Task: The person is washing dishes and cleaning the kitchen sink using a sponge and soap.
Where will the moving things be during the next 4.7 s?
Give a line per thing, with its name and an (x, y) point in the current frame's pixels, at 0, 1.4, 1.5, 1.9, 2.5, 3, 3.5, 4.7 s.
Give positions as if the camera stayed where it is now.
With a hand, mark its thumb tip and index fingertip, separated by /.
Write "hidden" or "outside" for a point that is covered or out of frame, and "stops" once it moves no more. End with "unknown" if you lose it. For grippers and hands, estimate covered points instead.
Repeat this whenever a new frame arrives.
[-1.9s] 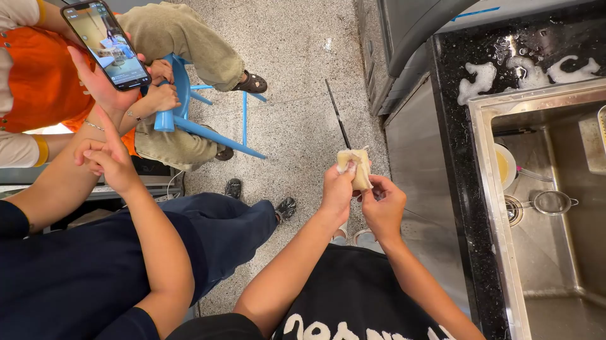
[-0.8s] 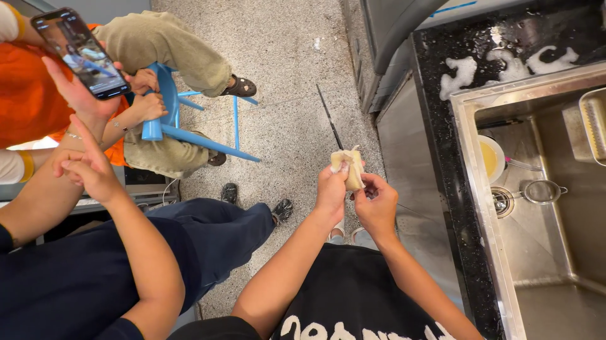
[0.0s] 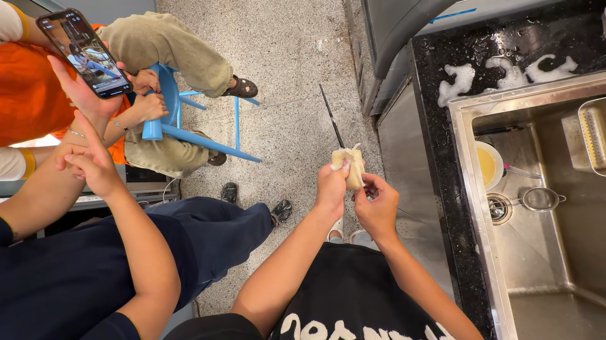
pale yellow sponge cloth: (349, 166) (379, 125) (372, 128) (360, 127) (377, 113) (376, 106) (363, 110) (389, 177)
long thin black stirring stick: (340, 142) (383, 161) (377, 160) (367, 154) (385, 154) (387, 150) (372, 152) (398, 153)
left hand: (347, 162)/(357, 156) (376, 121)/(383, 115) (370, 121)/(377, 116) (357, 124)/(365, 115) (373, 106)/(383, 99) (372, 100)/(379, 90) (359, 106)/(367, 94) (390, 173)/(397, 175)
right hand: (357, 185)/(358, 176) (387, 199)/(391, 191) (382, 200)/(384, 189) (374, 191)/(368, 185) (396, 199)/(383, 194) (401, 201)/(389, 194) (388, 196)/(373, 200) (406, 138)/(399, 142)

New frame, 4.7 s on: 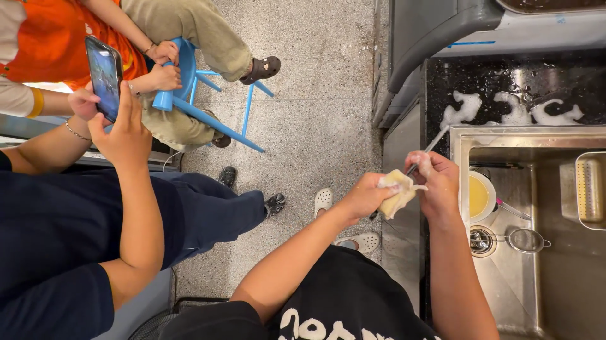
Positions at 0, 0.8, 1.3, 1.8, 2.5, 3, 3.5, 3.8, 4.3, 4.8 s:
pale yellow sponge cloth: (397, 192) (411, 197) (534, 318) (518, 309) (463, 180) (442, 191) (506, 207) (462, 176) (400, 138) (386, 113)
long thin black stirring stick: (411, 170) (476, 197) outside outside hidden hidden outside stops
small metal mesh strainer: (526, 241) (526, 241) (526, 241) (526, 241) (526, 241) (500, 197) (548, 211) (504, 180) (431, 137) (396, 133)
left hand: (399, 188)/(405, 191) (410, 193)/(417, 192) (545, 317)/(547, 326) (531, 309)/(529, 316) (459, 170)/(469, 174) (440, 182)/(447, 185) (510, 203)/(505, 199) (466, 171)/(460, 168) (399, 143)/(404, 133) (382, 123)/(384, 108)
right hand: (420, 156)/(413, 159) (495, 185)/(484, 182) outside outside (478, 211)/(472, 215) (485, 210)/(484, 214) (504, 236)/(493, 228) (468, 211)/(453, 206) (421, 175)/(415, 187) (395, 173)/(400, 187)

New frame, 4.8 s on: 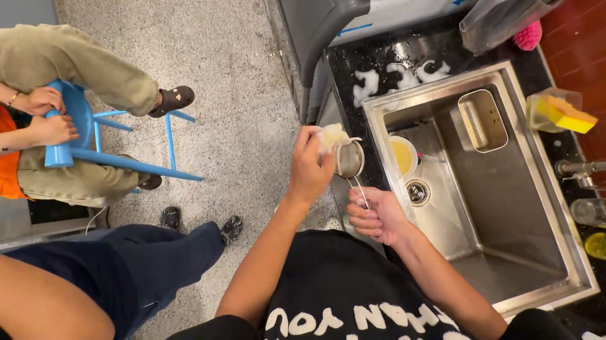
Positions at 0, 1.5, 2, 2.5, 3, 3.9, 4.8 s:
pale yellow sponge cloth: (331, 139) (347, 148) (381, 166) (397, 158) (386, 172) (466, 256) (462, 317)
small metal mesh strainer: (347, 159) (358, 153) (411, 151) (425, 159) (444, 153) (510, 259) outside
left hand: (330, 149)/(328, 135) (357, 162)/(358, 157) (380, 177)/(382, 168) (393, 167)/(395, 159) (382, 166)/(384, 163) (468, 263)/(472, 255) (467, 313)/(469, 309)
right hand: (357, 190)/(366, 203) (364, 189)/(362, 174) (402, 188)/(403, 172) (410, 199)/(420, 179) (418, 188)/(405, 185) (516, 251)/(500, 241) outside

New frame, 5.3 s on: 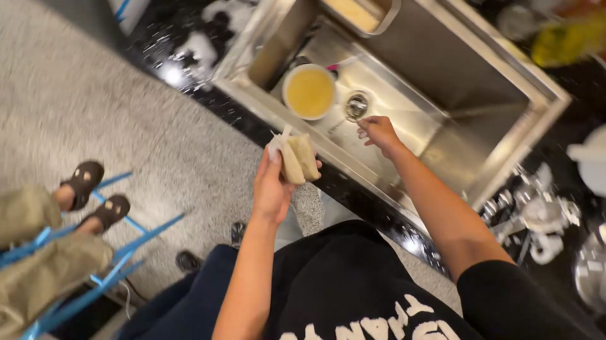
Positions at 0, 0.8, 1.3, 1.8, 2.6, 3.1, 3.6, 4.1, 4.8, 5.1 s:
pale yellow sponge cloth: (295, 157) (248, 200) (273, 185) (277, 188) (277, 188) (277, 176) (299, 158) (340, 124) (369, 121) (397, 160)
white bowl: (309, 92) (306, 96) (396, 111) (425, 111) (412, 123) stops
small metal spoon: (342, 121) (342, 121) (342, 121) (342, 121) (342, 121) (339, 124) (354, 114) (358, 141) (381, 167) (441, 187)
left hand: (274, 149)/(291, 137) (221, 197)/(244, 181) (248, 177)/(275, 164) (251, 178)/(279, 167) (251, 180)/(273, 167) (250, 171)/(268, 157) (275, 149)/(295, 138) (339, 118)/(344, 109) (372, 120)/(376, 111) (402, 164)/(408, 154)
right hand: (359, 120)/(358, 123) (327, 106)/(324, 106) (407, 120)/(416, 94) (441, 123)/(445, 114) (353, 113)/(360, 121) (340, 116)/(357, 112) (355, 113)/(358, 113) (359, 140)/(359, 138) (389, 145)/(386, 149) (408, 174)/(403, 177)

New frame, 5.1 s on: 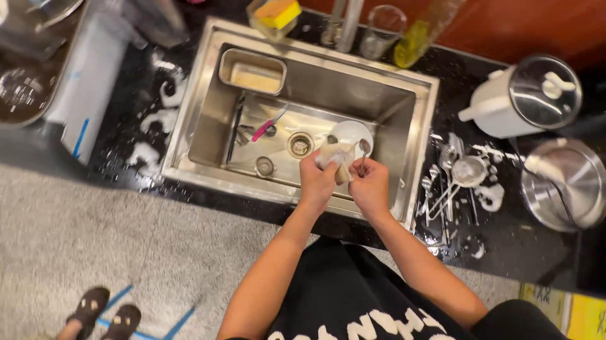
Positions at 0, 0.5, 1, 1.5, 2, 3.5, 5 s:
pale yellow sponge cloth: (334, 159) (422, 204) (449, 221) (455, 226) (421, 191) (432, 220) (175, 182)
small metal spoon: (363, 159) (520, 195) outside (589, 211) (580, 232) (520, 218) hidden
left hand: (338, 159)/(340, 151) (423, 205)/(427, 206) (451, 220)/(455, 217) (457, 227)/(458, 220) (416, 190)/(420, 184) (431, 221)/(442, 216) (158, 190)/(171, 178)
right hand: (346, 165)/(344, 169) (442, 187)/(439, 188) (489, 187)/(484, 188) (495, 183)/(489, 185) (458, 203)/(445, 208) (478, 160)/(462, 169) (277, 166)/(282, 160)

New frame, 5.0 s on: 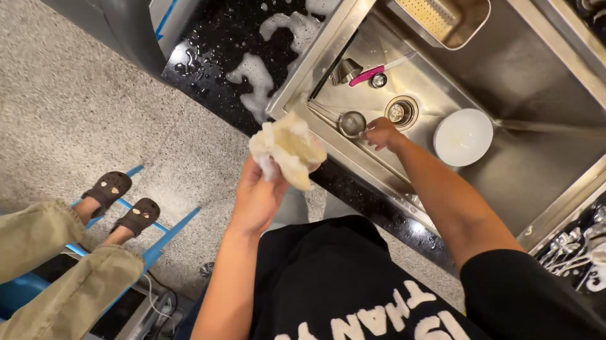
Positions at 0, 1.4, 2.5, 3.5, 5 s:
pale yellow sponge cloth: (287, 151) outside (554, 176) (543, 178) (542, 225)
small metal mesh strainer: (351, 124) (551, 188) (524, 174) (484, 168) (593, 256)
left hand: (269, 158)/(279, 138) (605, 223)/outside (548, 186)/(558, 168) (520, 188)/(549, 181) (544, 225)/(547, 215)
right hand: (361, 135)/(367, 130) outside/(605, 163) outside/(558, 154) (509, 183)/(504, 172) (603, 285)/outside

